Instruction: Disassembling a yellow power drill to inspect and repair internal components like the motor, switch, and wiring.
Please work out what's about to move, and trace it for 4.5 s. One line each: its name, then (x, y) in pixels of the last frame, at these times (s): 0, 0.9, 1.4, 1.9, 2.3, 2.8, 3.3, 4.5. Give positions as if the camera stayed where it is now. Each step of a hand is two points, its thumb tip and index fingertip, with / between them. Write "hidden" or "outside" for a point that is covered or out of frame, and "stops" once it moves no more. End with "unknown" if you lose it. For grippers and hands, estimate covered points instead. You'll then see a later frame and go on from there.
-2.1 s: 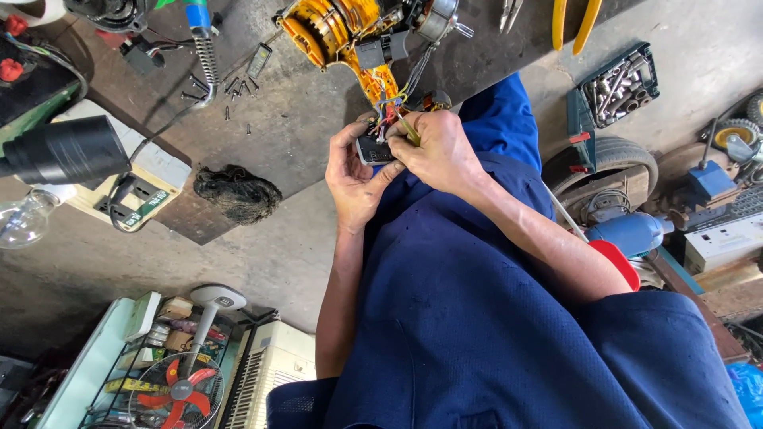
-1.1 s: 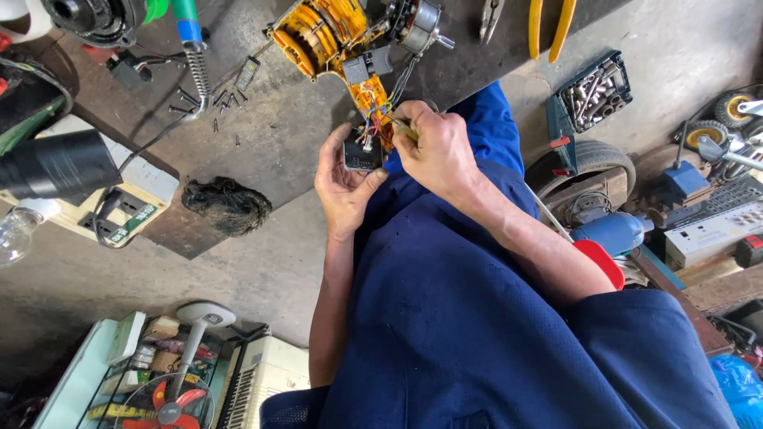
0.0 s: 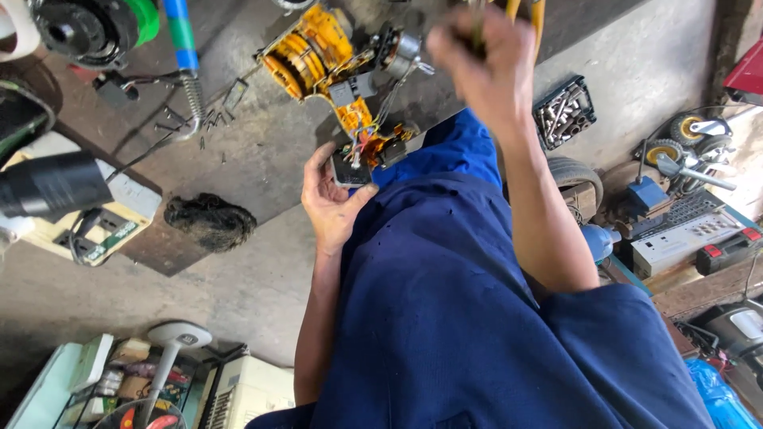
yellow screwdriver: (477, 30) (381, 143) (382, 142) (371, 164) (365, 167) (357, 171) (349, 172) (339, 169)
black and silver control module: (351, 169) (352, 173) (354, 172) (345, 171) (340, 171) (341, 171) (336, 167) (328, 164)
left hand: (374, 191)/(333, 146) (388, 191)/(336, 152) (386, 190)/(338, 152) (370, 190)/(330, 150) (363, 188)/(327, 146) (377, 190)/(328, 147) (367, 193)/(325, 145) (350, 187)/(319, 141)
right hand: (431, 41)/(437, 43) (357, 157)/(364, 165) (362, 160)/(369, 162) (365, 162)/(363, 155) (360, 160)/(337, 156) (356, 153)/(364, 160) (366, 167)/(361, 158) (359, 169)/(361, 160)

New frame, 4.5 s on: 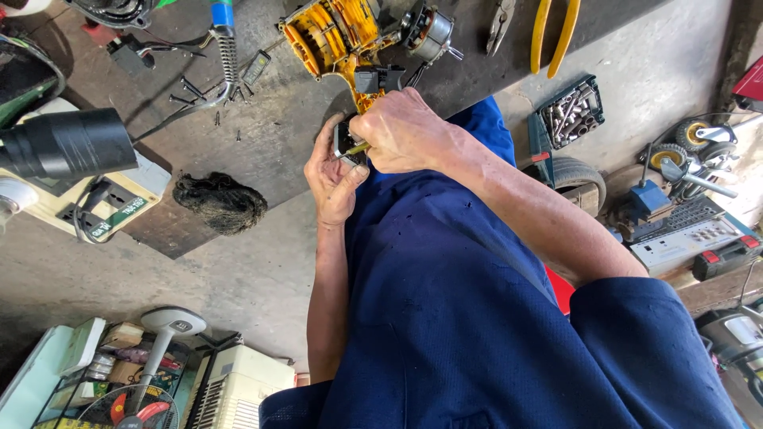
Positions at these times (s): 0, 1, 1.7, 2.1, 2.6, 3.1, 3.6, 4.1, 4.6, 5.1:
yellow screwdriver: (358, 148) (359, 144) (383, 139) (439, 116) (418, 99) (402, 96) (490, 41) outside outside (436, 7)
black and silver control module: (348, 141) (345, 141) (344, 140) (354, 149) (381, 167) (385, 171) (378, 167) stops
gray switch with black trigger: (376, 79) (376, 79) (376, 79) (376, 79) (376, 79) (372, 67) (427, 33) outside outside outside
left hand: (370, 165)/(340, 116) (362, 164)/(338, 116) (350, 163)/(334, 113) (368, 169)/(341, 126) (408, 181)/(370, 147) (412, 184)/(372, 152) (405, 178)/(366, 147) (408, 183)/(366, 139) (347, 134)/(340, 119) (366, 66)/(349, 52)
right hand: (378, 149)/(380, 140) (375, 149)/(379, 137) (387, 140)/(386, 140) (422, 120)/(413, 109) (410, 93)/(402, 55) (394, 86)/(394, 47) (431, 55)/(444, 39) outside outside (435, 57)/(423, 52)

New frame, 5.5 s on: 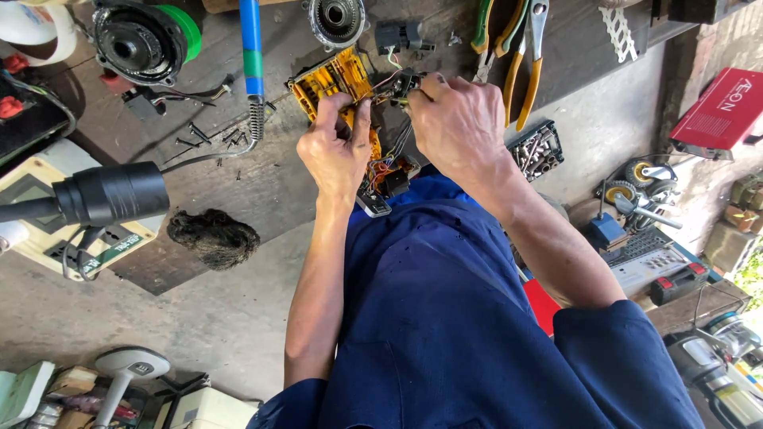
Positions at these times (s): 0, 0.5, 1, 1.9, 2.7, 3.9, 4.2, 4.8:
yellow screwdriver: (399, 100) (395, 100) (384, 90) (364, 70) (337, 77) (476, 76) (535, 99) (623, 129)
gray switch with black trigger: (397, 36) (397, 36) (397, 36) (397, 36) (397, 36) (461, 51) (480, 55) (523, 158)
left hand: (362, 105)/(350, 104) (363, 114)/(344, 89) (363, 115)/(347, 96) (348, 120)/(332, 108) (337, 142)/(330, 136) (406, 94)/(392, 48) (468, 97)/(474, 69) (561, 106)/(576, 81)
right hand: (418, 99)/(429, 105) (415, 105)/(422, 109) (415, 89)/(419, 96) (364, 69)/(370, 58) (358, 68)/(349, 59) (451, 78)/(456, 65) (490, 105)/(502, 91) (578, 128)/(571, 137)

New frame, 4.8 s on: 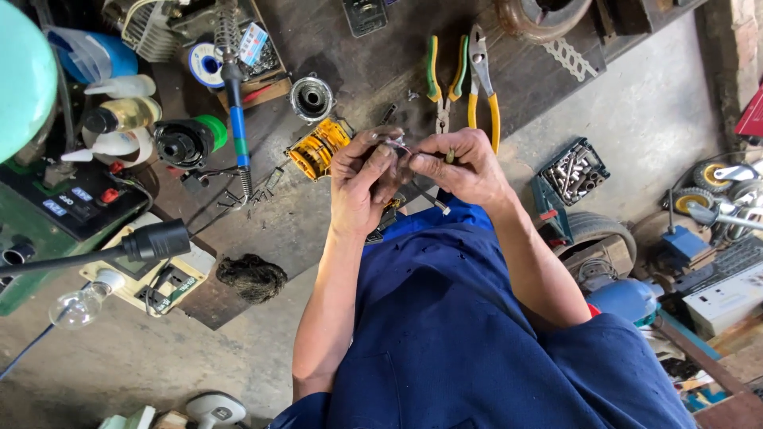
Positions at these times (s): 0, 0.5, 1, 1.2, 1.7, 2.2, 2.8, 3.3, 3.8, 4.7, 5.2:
yellow screwdriver: (449, 155) (487, 163) (494, 164) (489, 162) (501, 159) (513, 166) (536, 175) (516, 177) (524, 196) (570, 175) (625, 154)
gray switch with black trigger: (408, 188) (437, 183) (448, 183) (446, 181) (456, 166) hidden hidden hidden hidden (474, 145) (512, 138)
left hand: (386, 148)/(393, 130) (424, 159)/(428, 150) (441, 153)/(448, 148) (436, 152)/(443, 148) (445, 164)/(447, 159) (463, 165)/(470, 160) (472, 166)/(471, 160) (461, 172)/(469, 166) (449, 188)/(459, 187) (413, 152)/(420, 147) (429, 110)/(439, 109)
right hand: (413, 160)/(414, 168) (451, 166)/(450, 174) (465, 169)/(469, 180) (461, 170)/(469, 182) (464, 174)/(464, 150) (471, 164)/(470, 158) (483, 174)/(481, 157) (478, 169)/(482, 167) (482, 183)/(492, 188) (522, 176)/(522, 172) (577, 155)/(579, 151)

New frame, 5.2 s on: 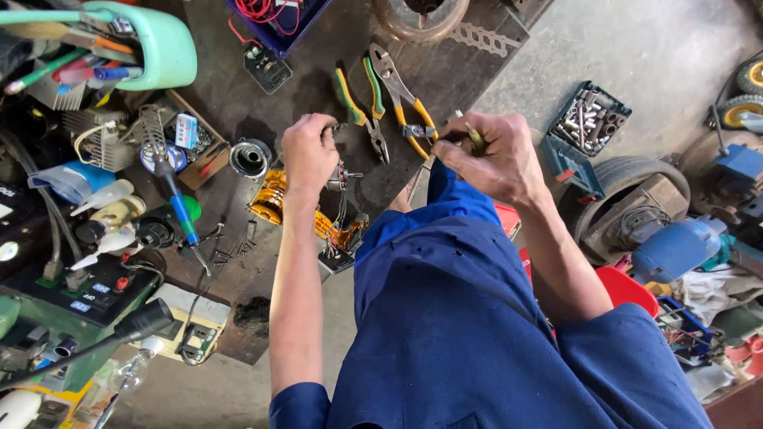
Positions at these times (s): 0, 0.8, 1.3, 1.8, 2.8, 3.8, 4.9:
yellow screwdriver: (475, 137) (356, 130) (361, 28) outside (360, 170) (364, 184) (364, 184)
gray switch with black trigger: (415, 131) (350, 149) (321, 105) (325, 84) stops
gray switch with red trigger: (192, 249) (192, 249) (192, 249) (192, 249) (192, 249) (249, 271) (332, 239)
left hand: (326, 131)/(335, 127) (324, 160)/(336, 131) (269, 195)/(261, 178) (285, 264)/(278, 256) (209, 279)/(197, 278) (241, 323)/(235, 320) (300, 346)/(280, 331)
right hand: (443, 145)/(442, 141) (340, 149)/(352, 140) (346, 56)/(354, 61) outside (348, 200)/(347, 184) (342, 247)/(341, 237) (286, 312)/(282, 302)

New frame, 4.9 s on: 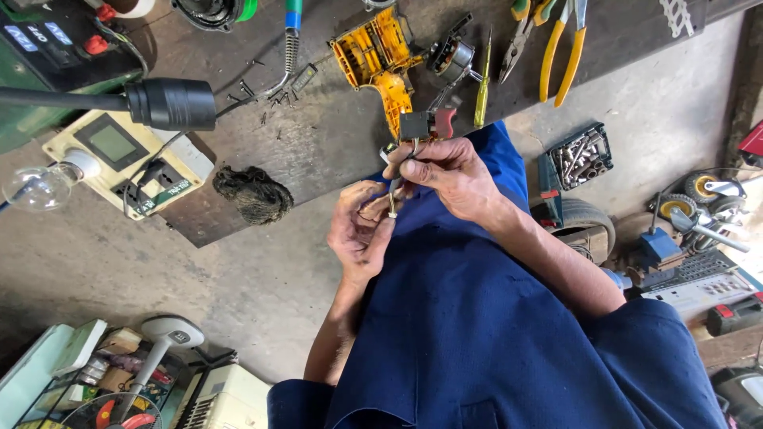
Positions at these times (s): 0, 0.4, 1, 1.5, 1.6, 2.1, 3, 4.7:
black and silver control module: (389, 155) (389, 155) (389, 155) hidden hidden hidden (394, 157) (412, 158)
gray switch with red trigger: (423, 125) (430, 128) (433, 117) (410, 116) (410, 121) (388, 153) (322, 164) (359, 104)
left hand: (389, 217)/(372, 190) (387, 218)/(371, 194) (389, 207)/(376, 195) (379, 191)/(370, 191) (383, 190)/(375, 190) (380, 176)/(369, 139) (316, 179)/(294, 161) (361, 185)/(360, 181)
right hand: (403, 169)/(396, 156) (402, 169)/(386, 163) (411, 155)/(396, 148) (409, 155)/(382, 141) (405, 161)/(387, 148) (391, 186)/(388, 186) (388, 179)/(377, 159) unknown

